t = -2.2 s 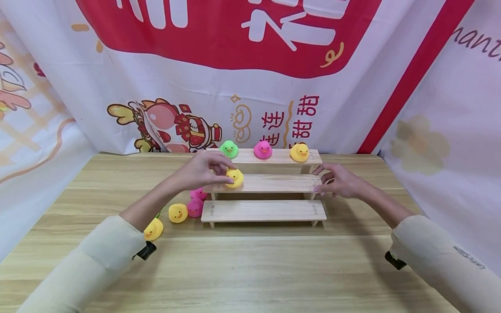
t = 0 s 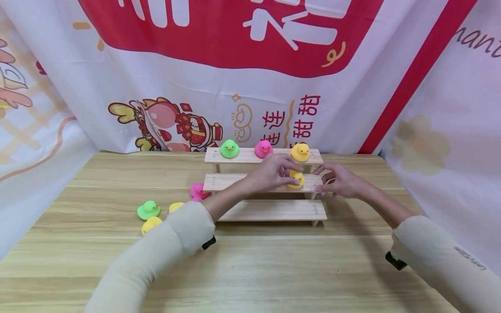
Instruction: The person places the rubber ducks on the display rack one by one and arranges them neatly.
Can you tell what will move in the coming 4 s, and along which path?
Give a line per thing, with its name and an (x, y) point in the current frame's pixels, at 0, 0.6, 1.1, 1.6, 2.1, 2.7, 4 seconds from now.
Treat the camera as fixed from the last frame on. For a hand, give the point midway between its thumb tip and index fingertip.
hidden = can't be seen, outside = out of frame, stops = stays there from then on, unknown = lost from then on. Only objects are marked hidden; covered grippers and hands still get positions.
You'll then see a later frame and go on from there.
left hand: (297, 178) (305, 179) (305, 179) (294, 176) (267, 178) (227, 182) (195, 187)

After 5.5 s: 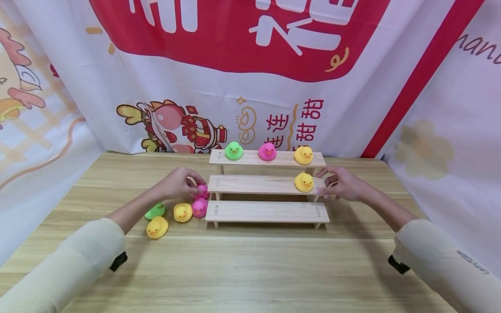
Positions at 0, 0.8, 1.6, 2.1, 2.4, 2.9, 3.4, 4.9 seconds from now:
pink rubber duck: (202, 192) (194, 183) (194, 178) (202, 177) (208, 179) (221, 180) (238, 180) (266, 182)
left hand: (200, 190) (193, 179) (191, 177) (199, 177) (205, 178) (218, 178) (235, 178) (263, 180)

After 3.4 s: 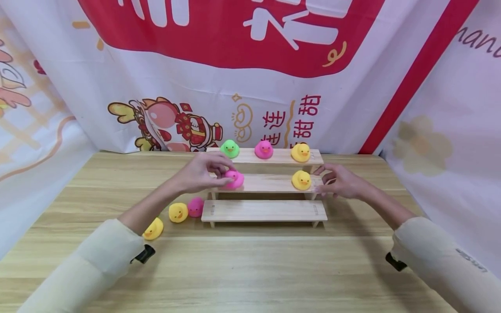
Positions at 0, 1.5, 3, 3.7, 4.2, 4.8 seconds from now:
pink rubber duck: (233, 180) (262, 181) stops
left hand: (231, 178) (259, 179) (261, 178) (231, 181) (200, 182) (164, 193)

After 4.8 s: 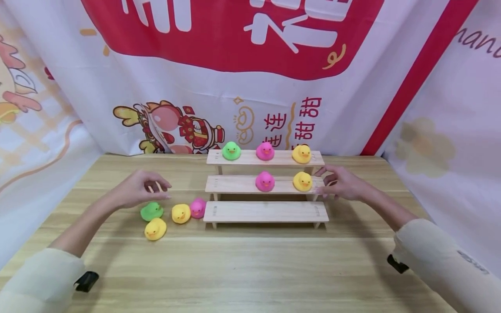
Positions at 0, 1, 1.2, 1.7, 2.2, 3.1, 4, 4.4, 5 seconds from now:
green rubber duck: (152, 211) (153, 211) (154, 210) (155, 205) (160, 200) (169, 194) (182, 188) (186, 183) (200, 183)
left hand: (167, 193) (154, 208) (155, 208) (155, 202) (160, 198) (172, 192) (182, 187) (186, 181) (199, 180)

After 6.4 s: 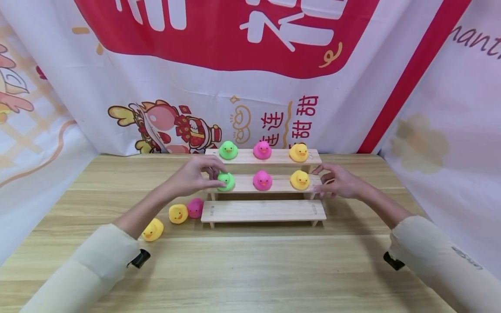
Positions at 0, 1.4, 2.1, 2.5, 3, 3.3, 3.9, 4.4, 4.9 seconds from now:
yellow rubber duck: (153, 230) (153, 230) (153, 230) (153, 230) (153, 230) (153, 230) (153, 230) (155, 225) (158, 221)
left hand: (224, 180) (228, 181) (208, 180) (188, 192) (164, 204) (157, 213) (153, 224) (153, 222) (157, 219)

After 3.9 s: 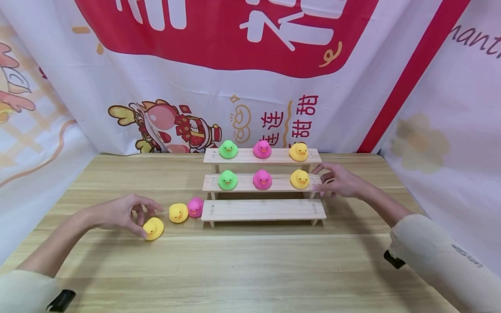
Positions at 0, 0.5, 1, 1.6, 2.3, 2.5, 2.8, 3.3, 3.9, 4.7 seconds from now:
yellow rubber duck: (153, 229) (156, 224) (159, 220) (159, 208) (174, 199) (177, 199) (180, 200) (188, 203) (200, 208) (214, 206)
left hand: (153, 223) (153, 221) (157, 219) (156, 206) (170, 199) (173, 197) (176, 200) (185, 204) (196, 206) (210, 205)

